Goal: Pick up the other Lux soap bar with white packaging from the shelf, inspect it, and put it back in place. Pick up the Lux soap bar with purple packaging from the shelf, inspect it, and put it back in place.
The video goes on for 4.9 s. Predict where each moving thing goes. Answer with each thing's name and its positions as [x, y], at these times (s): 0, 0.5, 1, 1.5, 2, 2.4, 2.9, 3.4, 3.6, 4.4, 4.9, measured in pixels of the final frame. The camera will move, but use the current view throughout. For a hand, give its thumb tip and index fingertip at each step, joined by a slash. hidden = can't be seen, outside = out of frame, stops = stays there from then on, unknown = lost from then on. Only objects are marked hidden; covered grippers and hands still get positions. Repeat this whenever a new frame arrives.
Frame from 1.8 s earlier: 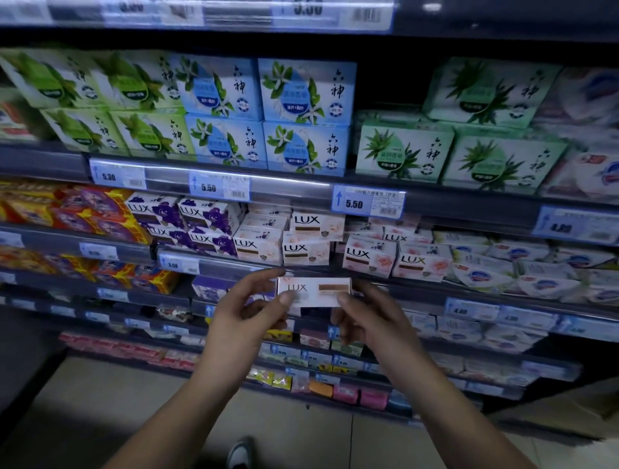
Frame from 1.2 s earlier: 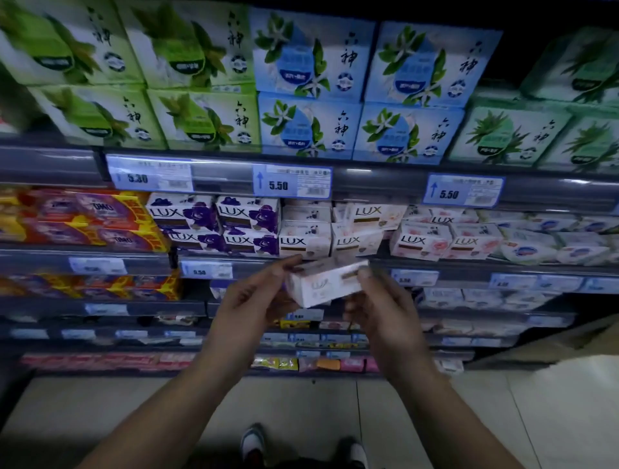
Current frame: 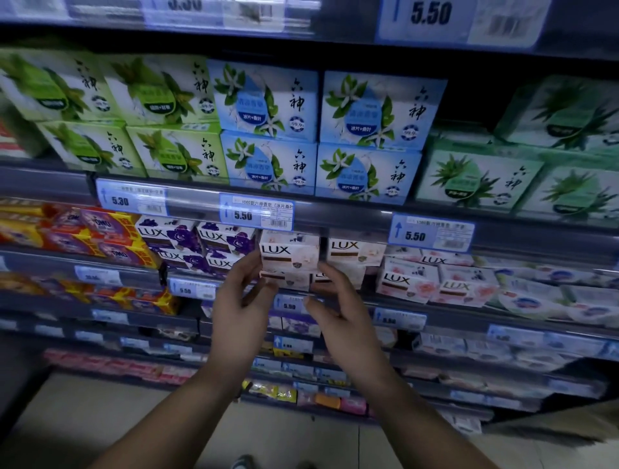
purple Lux soap box: [227, 237] [227, 237] [229, 240] [223, 263] [248, 284] [279, 295] [301, 316] [292, 316] [277, 310] [225, 267] [229, 240]
left hand: [270, 279]/[260, 249] [281, 281]/[266, 243] [222, 270]/[204, 234] [205, 276]/[190, 277] [215, 281]/[217, 261] [230, 288]/[244, 273] [263, 321]/[270, 286] [254, 334]/[261, 298] [231, 311]/[241, 284] [196, 286]/[187, 249] [210, 280]/[198, 234]
right hand: [308, 295]/[317, 258] [310, 299]/[314, 261] [235, 289]/[249, 241] [234, 290]/[244, 253] [278, 290]/[275, 283] [302, 284]/[298, 284] [329, 310]/[313, 300] [329, 298]/[306, 301] [301, 326]/[306, 281] [241, 308]/[250, 265] [222, 290]/[245, 246]

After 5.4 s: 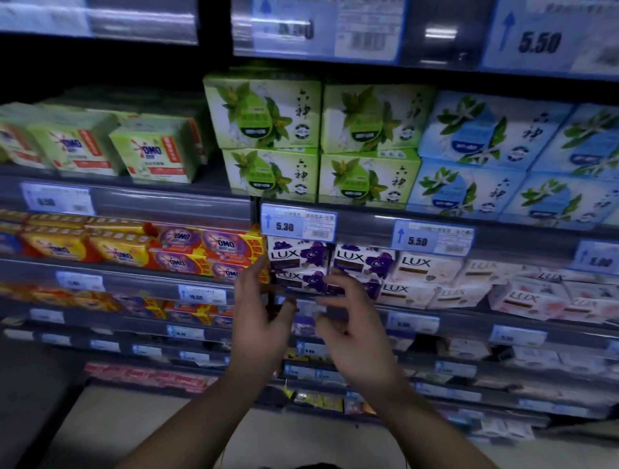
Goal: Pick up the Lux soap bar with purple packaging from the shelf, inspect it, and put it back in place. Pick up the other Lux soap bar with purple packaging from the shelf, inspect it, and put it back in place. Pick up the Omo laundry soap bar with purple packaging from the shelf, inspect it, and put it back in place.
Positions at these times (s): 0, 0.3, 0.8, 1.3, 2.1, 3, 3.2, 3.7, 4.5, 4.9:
purple Lux soap box: [298, 254] [297, 253] [273, 310] [259, 329] [263, 302] [292, 266] [296, 260] [301, 251] stops
purple and orange Omo soap pack: [230, 245] [230, 245] [230, 245] [230, 245] [230, 245] [230, 245] [230, 245] [230, 245] [230, 250] [229, 288]
left hand: [289, 294]/[271, 255] [284, 288]/[268, 246] [251, 308]/[240, 292] [221, 295]/[241, 296] [234, 313]/[237, 285] [265, 297]/[260, 253] [277, 298]/[265, 251] [290, 299]/[275, 246] [212, 261]/[201, 232] [183, 286]/[186, 297]
right hand: [319, 310]/[324, 274] [300, 298]/[312, 261] [297, 307]/[300, 311] [305, 310]/[293, 316] [281, 328]/[291, 299] [308, 297]/[319, 263] [308, 295]/[321, 262] [310, 294]/[327, 261] [236, 285]/[255, 244] [251, 315]/[251, 325]

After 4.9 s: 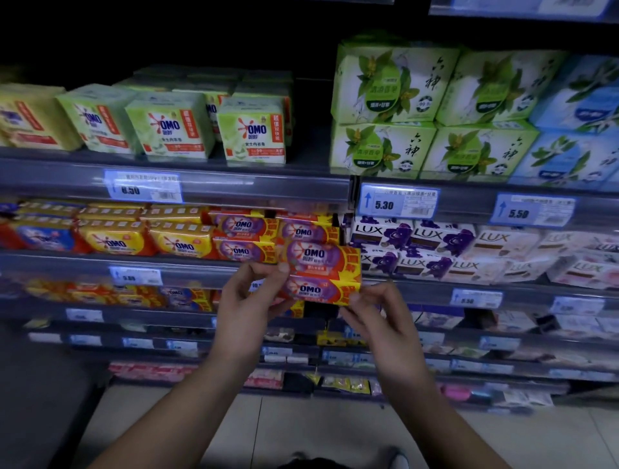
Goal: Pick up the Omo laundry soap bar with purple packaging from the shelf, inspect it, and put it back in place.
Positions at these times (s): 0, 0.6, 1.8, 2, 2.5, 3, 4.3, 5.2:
purple and orange Omo soap pack: [322, 272] [355, 314] [336, 298] [338, 292] [338, 304] [326, 287] [301, 237] [311, 232]
left hand: [287, 271]/[282, 282] [329, 338]/[317, 267] [299, 302]/[299, 275] [305, 290]/[302, 285] [296, 278]/[312, 288] [325, 306]/[284, 263] [282, 251]/[268, 213] [236, 283]/[224, 247]
right hand: [352, 297]/[355, 307] [392, 303]/[394, 303] [388, 301]/[373, 291] [371, 319]/[374, 284] [379, 300]/[371, 295] [364, 299]/[351, 280] [325, 272]/[332, 233] [277, 294]/[268, 283]

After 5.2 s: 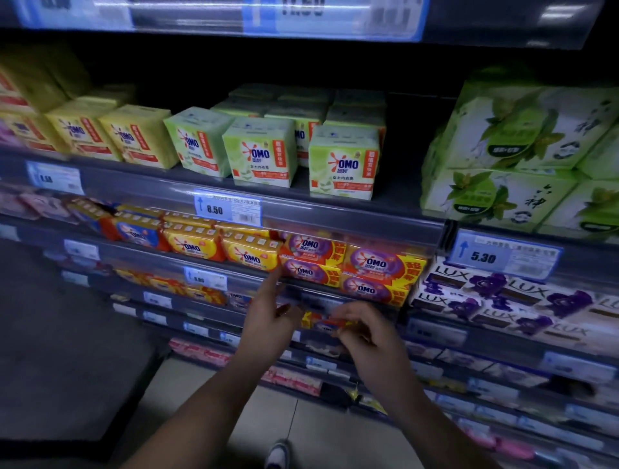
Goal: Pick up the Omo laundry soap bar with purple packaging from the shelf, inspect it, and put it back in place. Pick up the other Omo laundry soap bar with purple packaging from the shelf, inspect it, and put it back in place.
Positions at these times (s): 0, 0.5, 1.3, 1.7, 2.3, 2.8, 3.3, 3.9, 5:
purple and orange Omo soap pack: [311, 259] [311, 259] [312, 263] [294, 264] [247, 307] [255, 313] [247, 323] [263, 328] [287, 278]
left hand: [298, 305]/[289, 265] [282, 293]/[282, 267] [302, 281]/[290, 245] [282, 287]/[268, 254] [219, 293]/[236, 277] [224, 305]/[233, 268] [218, 312]/[244, 289] [230, 345]/[254, 290] [274, 286]/[269, 262]
right hand: [340, 327]/[332, 314] [314, 316]/[329, 281] [322, 314]/[327, 284] [327, 314]/[336, 287] [259, 343]/[286, 274] [319, 300]/[297, 302] [274, 346]/[301, 302] [281, 374]/[318, 297] [308, 300]/[329, 272]

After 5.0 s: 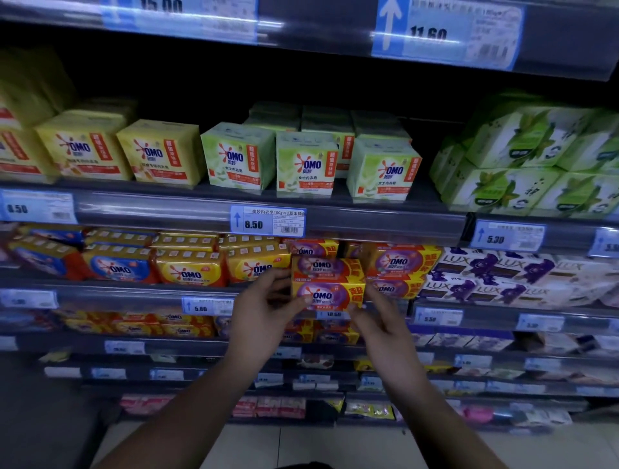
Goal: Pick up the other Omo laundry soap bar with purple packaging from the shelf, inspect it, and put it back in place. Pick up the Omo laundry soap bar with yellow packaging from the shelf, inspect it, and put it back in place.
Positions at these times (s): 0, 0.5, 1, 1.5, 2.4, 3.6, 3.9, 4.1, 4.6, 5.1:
purple and orange Omo soap pack: [328, 285] [326, 269] stops
yellow Omo soap bar: [257, 264] [257, 264] [257, 264] [257, 264] [262, 260] [260, 301] [269, 306] [271, 305] [288, 307] [288, 315]
left hand: [310, 297]/[296, 274] [304, 294]/[308, 268] [271, 311]/[263, 276] [244, 303]/[224, 259] [246, 278]/[236, 245] [231, 280]/[235, 267] [246, 306]/[246, 290] [245, 304]/[239, 287] [235, 294]/[234, 303] [257, 315]/[250, 280]
right hand: [350, 303]/[360, 274] [335, 311]/[357, 273] [317, 322]/[315, 293] [260, 300]/[267, 260] [268, 306]/[264, 275] [291, 295]/[287, 276] [309, 299]/[307, 291] [314, 316]/[310, 314] [338, 307]/[335, 310] [318, 331]/[329, 304]

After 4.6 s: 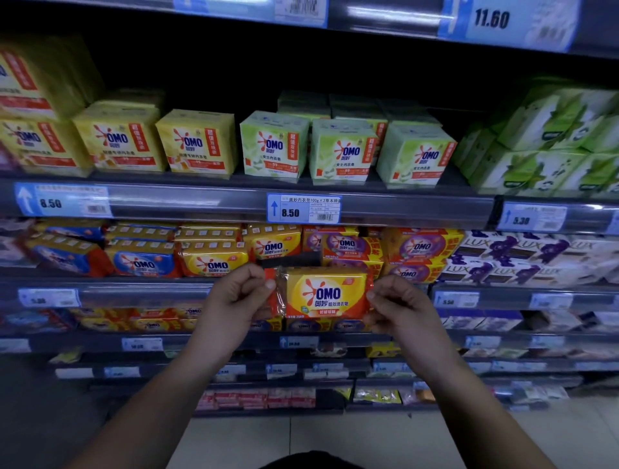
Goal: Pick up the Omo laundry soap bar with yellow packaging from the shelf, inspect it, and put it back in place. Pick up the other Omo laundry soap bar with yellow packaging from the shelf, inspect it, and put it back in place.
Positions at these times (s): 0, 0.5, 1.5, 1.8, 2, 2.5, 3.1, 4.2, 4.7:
yellow Omo soap bar: [322, 294] [323, 301] [298, 288] [291, 267] [287, 263] stops
yellow Omo soap bar: [214, 258] [214, 258] [214, 258] [214, 258] [214, 258] [214, 258] [214, 258] [255, 320] [252, 371]
left hand: [270, 283]/[271, 292] [297, 302]/[282, 269] [273, 290]/[257, 270] [269, 274]/[260, 265] [261, 279]/[256, 260] [264, 288]/[261, 258] [207, 291]/[193, 264] [206, 320]/[211, 318] [191, 361]/[190, 369]
right hand: [371, 291]/[369, 295] [354, 315]/[365, 288] [326, 288]/[337, 279] [316, 275]/[326, 261] [315, 284]/[318, 255] [301, 295]/[300, 270] [262, 306]/[254, 285] [302, 311]/[303, 297] [304, 354]/[302, 357]

